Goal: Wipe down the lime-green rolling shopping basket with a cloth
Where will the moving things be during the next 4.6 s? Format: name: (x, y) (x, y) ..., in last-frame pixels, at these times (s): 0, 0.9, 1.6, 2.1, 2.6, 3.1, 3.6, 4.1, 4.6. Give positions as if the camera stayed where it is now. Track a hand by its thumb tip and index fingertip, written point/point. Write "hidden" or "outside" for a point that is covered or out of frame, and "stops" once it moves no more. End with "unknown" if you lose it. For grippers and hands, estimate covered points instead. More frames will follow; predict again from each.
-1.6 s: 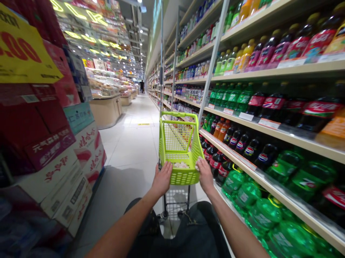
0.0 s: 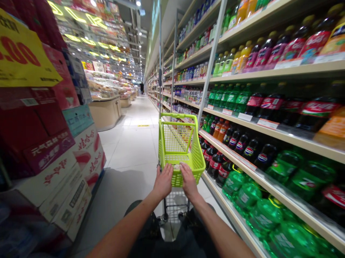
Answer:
lime-green rolling shopping basket: (180, 152) (180, 152) (171, 152) (163, 151) (157, 154) (154, 156) (156, 159) (157, 158) (154, 158)
small white cloth: (180, 168) (194, 170) (189, 172) (186, 162) (174, 160) (158, 158) (156, 158) (168, 160) (194, 161)
left hand: (170, 179)/(173, 167) (169, 179)/(172, 171) (171, 172)/(178, 159) (160, 170)/(168, 156) (147, 167)/(154, 152) (134, 162)/(140, 149) (127, 160)/(133, 148) (123, 162)/(129, 148) (142, 164)/(149, 152)
right hand: (187, 174)/(181, 165) (198, 171)/(194, 163) (196, 179)/(188, 167) (189, 169)/(183, 159) (178, 163)/(172, 155) (162, 159)/(156, 151) (156, 159)/(151, 152) (166, 160)/(160, 154) (193, 164)/(188, 157)

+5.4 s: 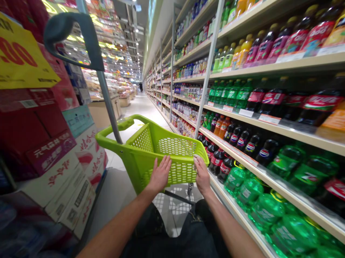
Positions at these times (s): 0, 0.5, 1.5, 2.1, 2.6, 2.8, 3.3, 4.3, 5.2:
lime-green rolling shopping basket: (156, 153) (155, 152) (157, 154) (156, 156) (158, 156) (157, 156) (158, 156) (161, 159) (159, 153)
small white cloth: (196, 159) (197, 159) (175, 165) (160, 176) (148, 166) (150, 159) (142, 171) (148, 164) (182, 158)
left hand: (165, 173)/(171, 160) (168, 176)/(175, 163) (152, 176)/(158, 162) (138, 178)/(145, 164) (127, 179)/(133, 163) (125, 177)/(131, 162) (118, 178)/(124, 162) (126, 177)/(129, 161) (165, 174)/(171, 161)
right hand: (200, 169)/(194, 160) (200, 172)/(194, 163) (177, 176)/(170, 171) (162, 181)/(155, 177) (153, 175)/(144, 172) (151, 172)/(144, 169) (142, 176)/(135, 174) (154, 174)/(144, 171) (185, 173)/(176, 168)

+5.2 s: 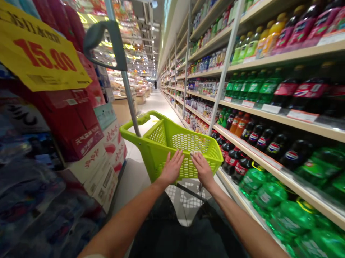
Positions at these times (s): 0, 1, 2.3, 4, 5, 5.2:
lime-green rolling shopping basket: (172, 148) (172, 149) (171, 148) (179, 151) stops
small white cloth: (195, 154) (213, 173) (202, 154) (154, 144) (163, 148) (168, 151)
left hand: (178, 168)/(184, 156) (191, 173)/(198, 162) (175, 163)/(178, 150) (168, 146)/(172, 145) (176, 148)/(179, 145) (182, 152)/(186, 148)
right hand: (197, 169)/(189, 164) (218, 178)/(210, 170) (204, 159)/(199, 150) (201, 160)/(199, 154) (203, 162)/(201, 155) (204, 162)/(201, 155)

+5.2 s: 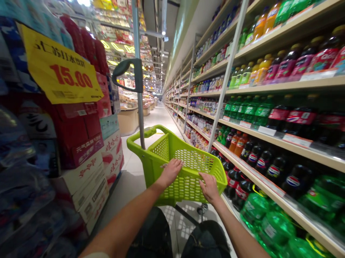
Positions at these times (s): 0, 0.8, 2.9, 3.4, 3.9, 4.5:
small white cloth: (164, 166) (162, 149) (178, 161) (184, 163) (190, 164) (176, 169)
left hand: (179, 167)/(183, 163) (158, 153)/(164, 149) (177, 166)/(182, 163) (177, 167)/(182, 163) (191, 169)/(195, 162) (166, 165)/(171, 162)

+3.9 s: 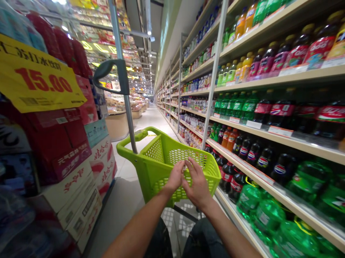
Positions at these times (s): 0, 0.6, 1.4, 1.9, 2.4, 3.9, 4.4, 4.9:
small white cloth: (184, 165) (170, 171) (189, 174) (191, 171) (191, 171) (189, 171) (193, 171) (183, 170)
left hand: (185, 169)/(189, 162) (160, 168)/(165, 164) (163, 173)/(168, 164) (165, 175)/(169, 163) (168, 177)/(171, 163) (173, 179)/(175, 164) (175, 179)/(177, 164) (164, 174)/(168, 162)
right hand: (185, 180)/(185, 164) (172, 172)/(169, 165) (192, 176)/(187, 170) (194, 177)/(188, 173) (194, 178)/(187, 175) (192, 177)/(185, 168) (195, 176)/(189, 168) (185, 175)/(180, 164)

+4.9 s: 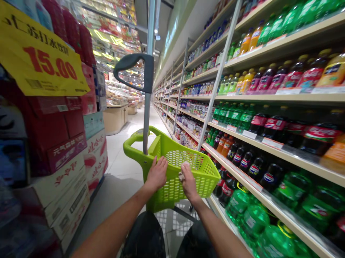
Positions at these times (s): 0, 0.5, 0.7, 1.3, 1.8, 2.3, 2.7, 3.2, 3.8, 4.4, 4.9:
lime-green rolling shopping basket: (172, 169) (171, 169) (173, 169) (173, 170) (170, 172) (169, 173) (169, 173) (172, 169) (176, 171) (182, 165) (172, 164)
small white cloth: (183, 171) (165, 168) (146, 159) (145, 149) (142, 96) (144, 109) (143, 123) (163, 160) (174, 166) (175, 164) (180, 159)
left hand: (166, 174)/(170, 162) (128, 161)/(135, 144) (127, 162)/(135, 147) (126, 162)/(136, 148) (124, 164)/(135, 148) (125, 165)/(135, 148) (126, 165)/(135, 148) (128, 165)/(136, 148) (136, 167)/(141, 150) (159, 164)/(167, 151) (160, 160)/(170, 150)
right hand: (185, 176)/(181, 165) (169, 170)/(165, 160) (149, 163)/(142, 154) (146, 154)/(139, 146) (145, 113)/(137, 109) (147, 125)/(139, 121) (146, 138)/(137, 134) (164, 172)/(158, 163) (175, 174)/(170, 163) (174, 171)/(168, 162) (183, 163)/(176, 158)

